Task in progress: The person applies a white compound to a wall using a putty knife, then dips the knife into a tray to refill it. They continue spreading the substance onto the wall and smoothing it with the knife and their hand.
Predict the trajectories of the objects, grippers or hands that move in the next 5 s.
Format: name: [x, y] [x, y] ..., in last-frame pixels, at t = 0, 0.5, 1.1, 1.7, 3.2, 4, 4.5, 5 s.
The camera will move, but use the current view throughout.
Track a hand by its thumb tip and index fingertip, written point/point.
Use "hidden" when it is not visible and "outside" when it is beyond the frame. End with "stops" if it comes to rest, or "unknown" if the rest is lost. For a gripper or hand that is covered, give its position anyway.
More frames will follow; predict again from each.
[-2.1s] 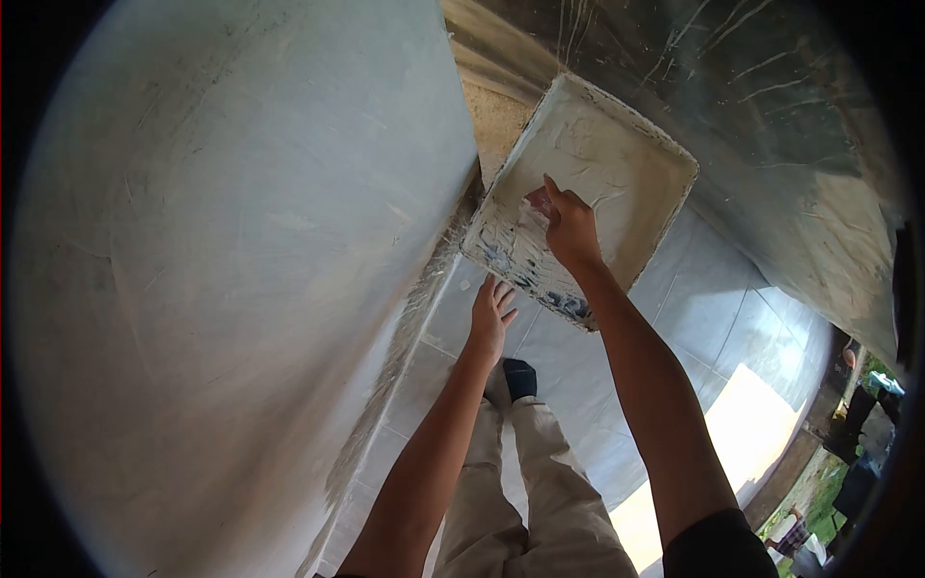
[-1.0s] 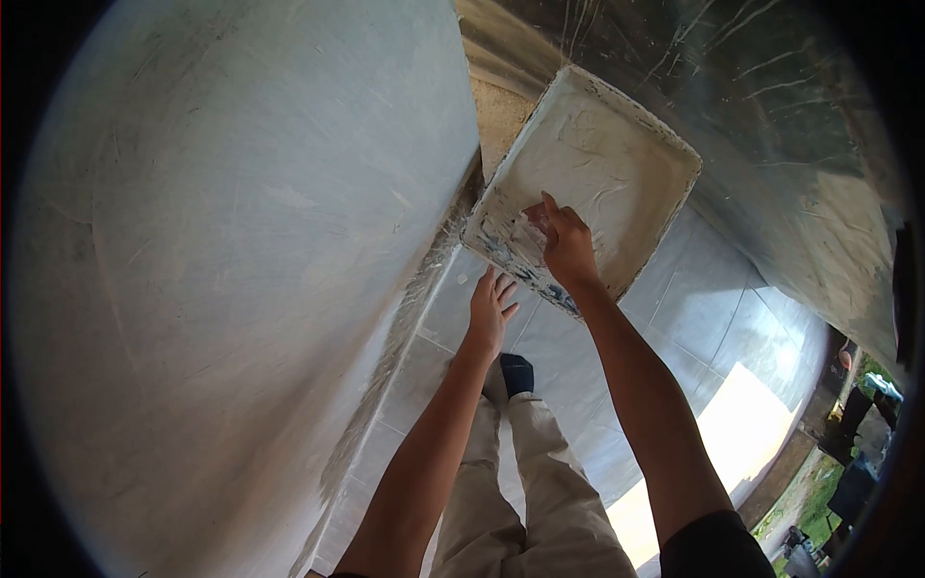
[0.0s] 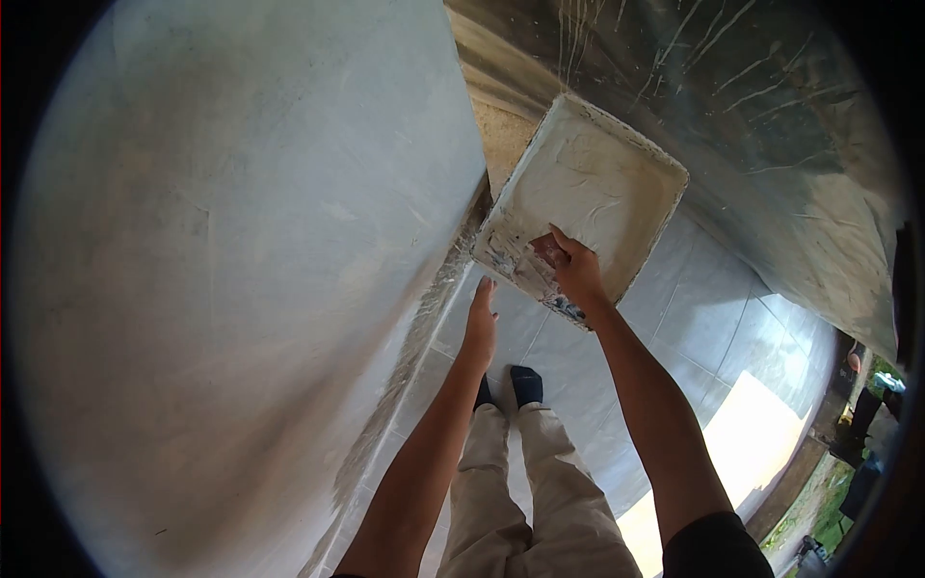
red plastic putty scraper: [545, 256] [622, 133] hidden hidden hidden hidden hidden hidden
left hand: [485, 277]/[483, 277] [518, 185]/[490, 136] unknown
right hand: [557, 252]/[551, 224] [655, 117]/[641, 91] unknown

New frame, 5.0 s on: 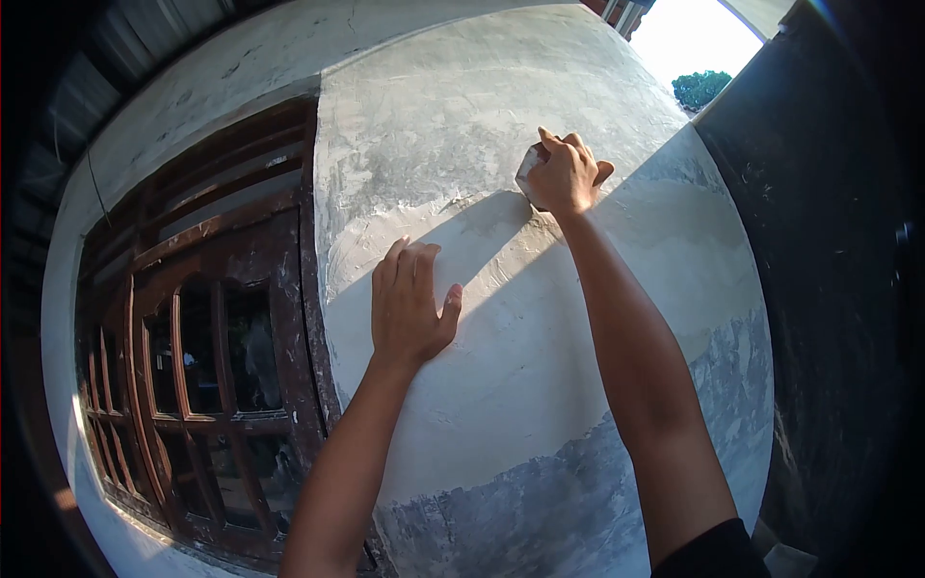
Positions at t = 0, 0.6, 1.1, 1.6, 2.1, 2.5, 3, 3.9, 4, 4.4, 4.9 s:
red plastic putty scraper: [541, 176] [527, 179] [505, 209] [506, 181] [539, 190] [527, 186] [565, 187] [571, 189] [557, 190] [580, 188] [570, 200]
right hand: [540, 162]/[541, 129] [531, 165]/[531, 134] [516, 197]/[502, 160] [516, 173]/[514, 135] [542, 177]/[543, 145] [535, 177]/[537, 143] [567, 172]/[570, 146] [576, 183]/[581, 153] [567, 182]/[572, 150] [592, 186]/[608, 168] [557, 221]/[558, 184]

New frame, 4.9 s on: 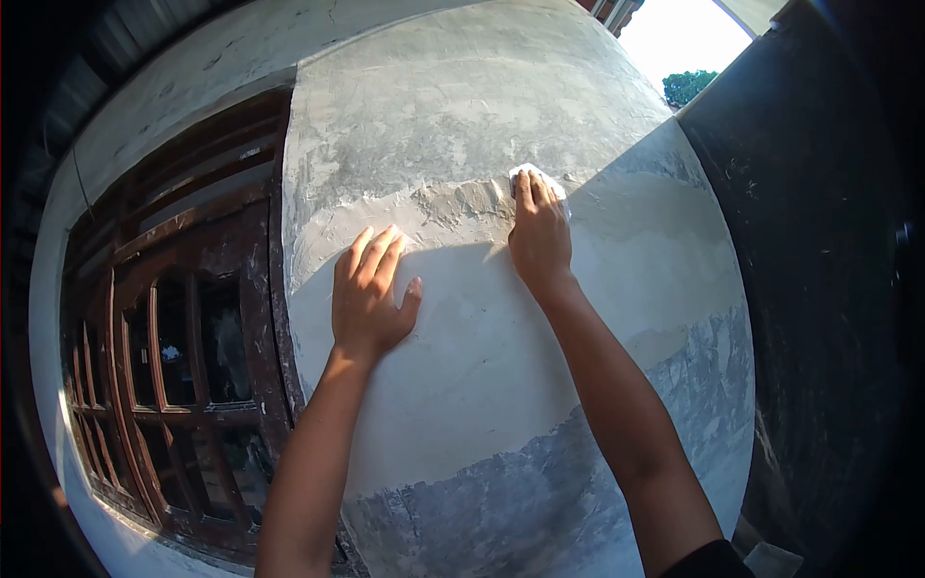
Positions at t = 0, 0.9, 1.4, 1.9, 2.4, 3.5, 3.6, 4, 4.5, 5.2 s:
red plastic putty scraper: [538, 191] [528, 194] [516, 217] [519, 209] [524, 209] [521, 189] [510, 206] [506, 220] [515, 220] [502, 235]
right hand: [524, 212]/[526, 174] [523, 222]/[507, 187] [519, 241]/[498, 209] [520, 243]/[499, 210] [526, 241]/[502, 208] [519, 223]/[494, 192] [512, 237]/[486, 209] [512, 249]/[488, 222] [520, 245]/[497, 221] [512, 257]/[485, 234]

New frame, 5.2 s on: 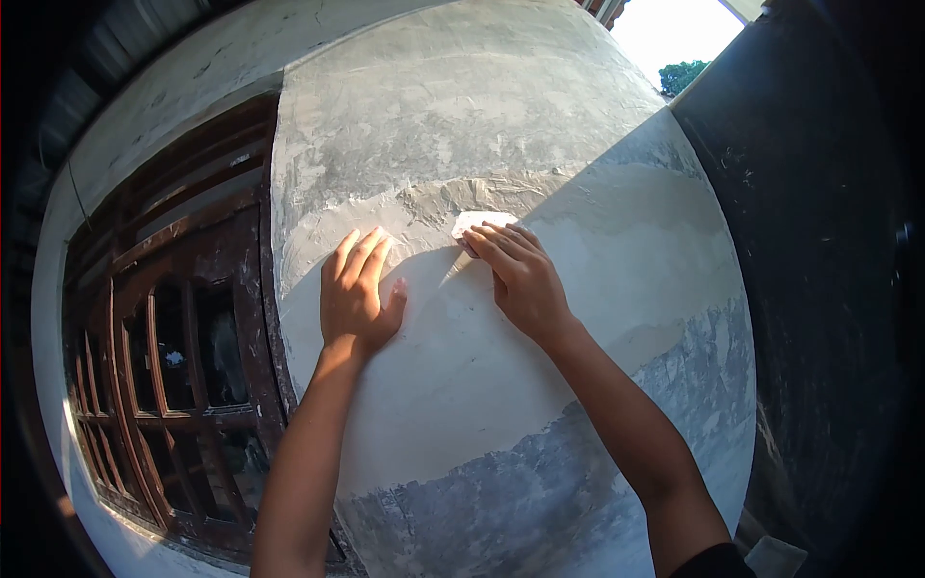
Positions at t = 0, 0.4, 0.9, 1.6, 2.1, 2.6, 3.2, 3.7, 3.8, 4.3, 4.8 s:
red plastic putty scraper: [486, 233] [478, 244] [502, 222] [590, 282] [745, 320] [816, 396] [802, 501] [764, 572] outside outside [743, 575]
left hand: [396, 283]/[384, 241] [397, 283]/[385, 240] [392, 283]/[384, 240] [500, 309]/[493, 264] [702, 354]/[701, 321] [785, 406]/[780, 383] [780, 503]/[779, 486] [740, 576]/[742, 563] outside/[735, 574] outside outside
right hand: [497, 255]/[469, 232] [491, 260]/[463, 237] [501, 255]/[480, 223] [611, 276]/[609, 260] [763, 312]/[756, 304] [828, 389]/[826, 381] [811, 497]/[811, 491] [774, 569]/[775, 565] [767, 577]/[768, 573] outside outside/[746, 568]

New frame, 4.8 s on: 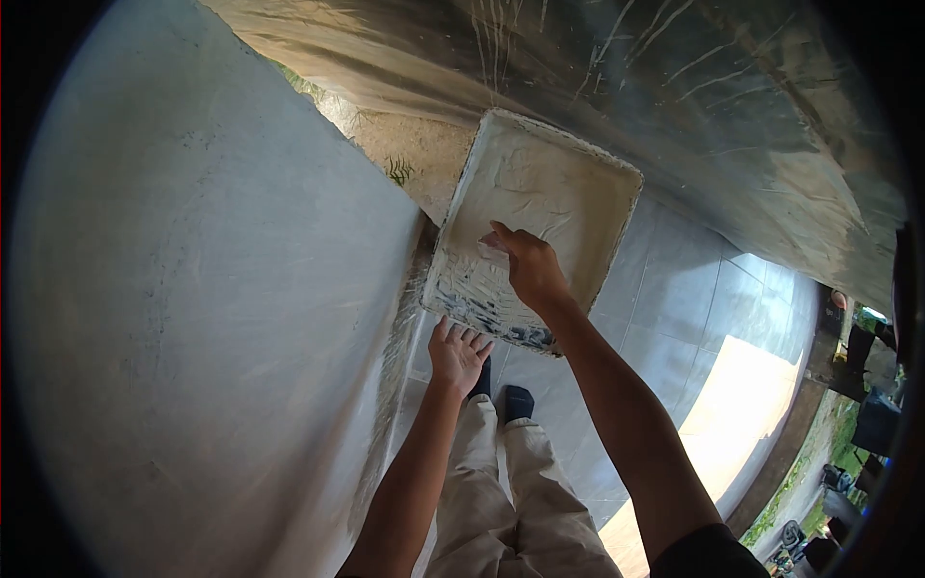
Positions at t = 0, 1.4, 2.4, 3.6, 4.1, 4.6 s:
red plastic putty scraper: [497, 244] [535, 259] [498, 246] [498, 294] [502, 307] [531, 310]
left hand: [441, 315]/[458, 325] [455, 325]/[467, 327] [449, 324]/[464, 326] [453, 325]/[475, 315] [453, 327]/[479, 313] [454, 345]/[473, 335]
right hand: [513, 253]/[496, 225] [554, 260]/[541, 235] [518, 249]/[501, 219] [515, 300]/[498, 269] [516, 303]/[500, 273] [552, 297]/[544, 275]

